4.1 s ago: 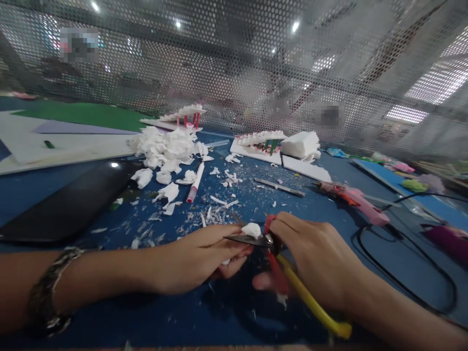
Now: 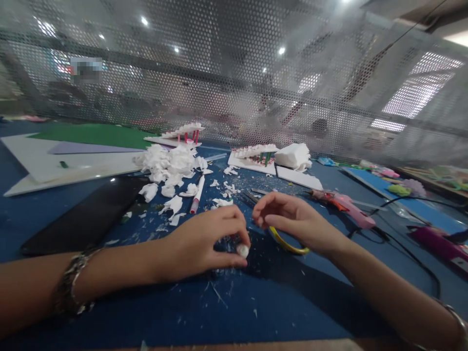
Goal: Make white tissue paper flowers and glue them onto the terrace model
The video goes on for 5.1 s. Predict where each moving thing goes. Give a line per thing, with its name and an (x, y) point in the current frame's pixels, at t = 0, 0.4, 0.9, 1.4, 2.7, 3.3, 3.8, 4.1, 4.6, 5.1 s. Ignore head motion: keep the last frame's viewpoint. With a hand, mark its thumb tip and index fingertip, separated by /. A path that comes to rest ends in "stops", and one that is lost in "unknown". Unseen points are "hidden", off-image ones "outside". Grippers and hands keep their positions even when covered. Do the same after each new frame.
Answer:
small white tissue flower bud: (243, 251) (223, 263) (215, 251) (220, 238) (215, 215) (227, 251) (204, 193) (210, 207) (216, 211) (224, 211)
white acrylic marker with pink cap: (198, 195) (198, 195) (198, 195) (192, 195) (301, 208) (287, 224) (352, 175) (315, 199) (296, 212) (289, 231)
left hand: (246, 263)/(244, 254) (225, 269)/(231, 269) (217, 259)/(225, 260) (228, 244)/(239, 241) (223, 225)/(223, 237) (239, 266)/(255, 272) (215, 197)/(220, 202) (215, 199)/(206, 224) (219, 211)/(228, 218) (231, 218)/(235, 220)
right hand: (261, 220)/(258, 213) (254, 207)/(254, 218) (208, 191)/(202, 189) (198, 189)/(193, 188) (272, 198)/(258, 197) (256, 228)/(248, 203) (318, 163)/(319, 155) (290, 186)/(280, 189) (285, 200)/(259, 212) (263, 232)/(248, 226)

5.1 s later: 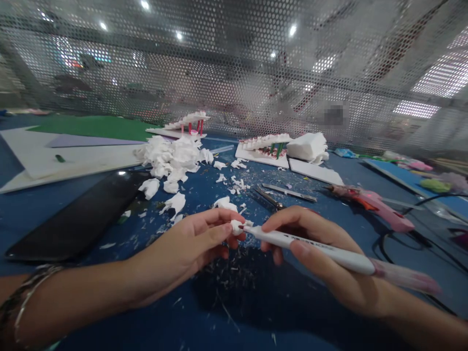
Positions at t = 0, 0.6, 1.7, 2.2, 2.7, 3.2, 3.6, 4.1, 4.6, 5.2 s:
white acrylic marker with pink cap: (333, 255) (334, 256) (333, 263) (331, 261) (333, 265) (334, 262) (344, 264) (350, 270) (358, 271) (356, 274)
left hand: (242, 223)/(247, 225) (246, 226)/(246, 227) (245, 225)/(241, 231) (241, 223)/(237, 235) (240, 224)/(241, 233) (247, 237)/(248, 237) (248, 232)/(246, 238) (248, 234)/(245, 240) (247, 235)/(240, 242) (249, 238)/(238, 247)
right hand: (285, 244)/(264, 236) (280, 245)/(264, 244) (280, 253)/(255, 243) (279, 248)/(255, 238) (282, 252)/(256, 240) (280, 249)/(256, 237) (289, 250)/(263, 241) (295, 255)/(269, 244) (297, 256)/(269, 246) (296, 256)/(272, 246)

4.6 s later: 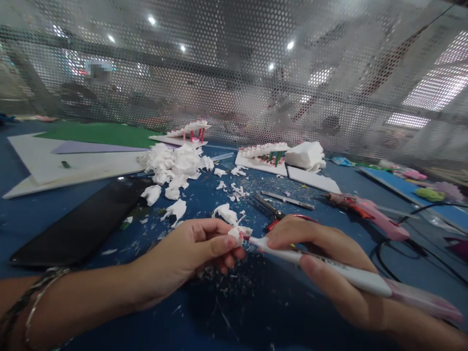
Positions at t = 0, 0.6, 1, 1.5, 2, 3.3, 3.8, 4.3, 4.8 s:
white acrylic marker with pink cap: (350, 276) (348, 279) (352, 278) (353, 274) (343, 277) (342, 289) (344, 291) (342, 285) (348, 282)
left hand: (246, 241)/(240, 249) (248, 244)/(238, 253) (246, 240)/(238, 250) (247, 244)/(236, 252) (247, 244)/(236, 254) (245, 242)/(245, 238) (245, 240)/(243, 238) (247, 242)/(245, 236) (244, 241)/(242, 239)
right hand: (293, 262)/(267, 252) (293, 262)/(270, 253) (295, 263)/(270, 257) (295, 260)/(272, 254) (292, 264)/(265, 255) (290, 266)/(262, 263) (291, 269)/(261, 264) (291, 268)/(262, 261) (292, 259)/(266, 252)

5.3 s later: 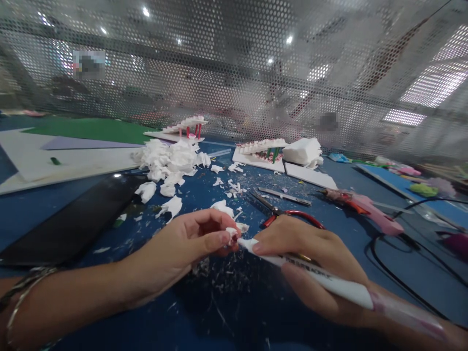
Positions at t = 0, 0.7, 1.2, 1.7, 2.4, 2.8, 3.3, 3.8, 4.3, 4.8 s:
white acrylic marker with pink cap: (335, 285) (346, 289) (328, 289) (338, 291) (333, 296) (338, 286) (335, 294) (339, 289) (337, 286) (331, 297)
left hand: (241, 234)/(238, 234) (243, 231)/(238, 232) (237, 223)/(238, 224) (239, 231)/(242, 227) (238, 232)/(236, 234) (242, 235)/(240, 235) (240, 235)/(237, 237) (238, 231)/(233, 238) (238, 233)/(233, 240) (238, 229)/(237, 230)
right hand: (287, 261)/(256, 257) (286, 264)/(259, 256) (270, 270)/(247, 255) (278, 269)/(254, 252) (277, 272)/(254, 261) (282, 261)/(256, 252) (281, 266)/(255, 260) (280, 264)/(254, 255) (278, 260)/(255, 253) (275, 270)/(252, 265)

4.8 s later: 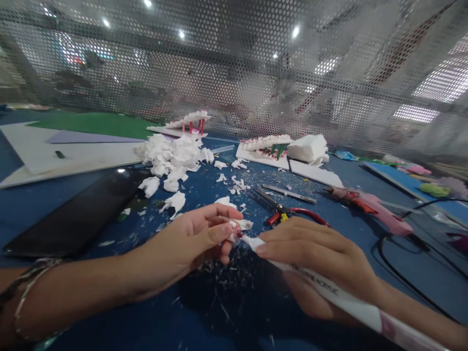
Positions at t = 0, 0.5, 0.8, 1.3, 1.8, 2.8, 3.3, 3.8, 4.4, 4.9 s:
small white tissue flower bud: (235, 231) (229, 232) (229, 235) (230, 237) (231, 237) (230, 237) (228, 235) (227, 236) (229, 236) (231, 242)
white acrylic marker with pink cap: (342, 298) (326, 302) (324, 303) (336, 304) (336, 298) (342, 301) (333, 302) stops
left hand: (242, 226)/(241, 227) (239, 219)/(234, 239) (238, 222)/(232, 240) (239, 228)/(228, 243) (240, 230)/(226, 244) (241, 230)/(228, 243) (236, 225)/(233, 237) (239, 228)/(235, 240) (241, 228)/(233, 240) (242, 229)/(229, 242)
right hand: (281, 268)/(257, 263) (269, 280)/(247, 260) (269, 278)/(246, 261) (270, 275)/(248, 258) (276, 272)/(251, 260) (280, 271)/(254, 262) (278, 270)/(251, 265) (279, 270)/(252, 263) (277, 272)/(252, 266) (278, 269)/(250, 261)

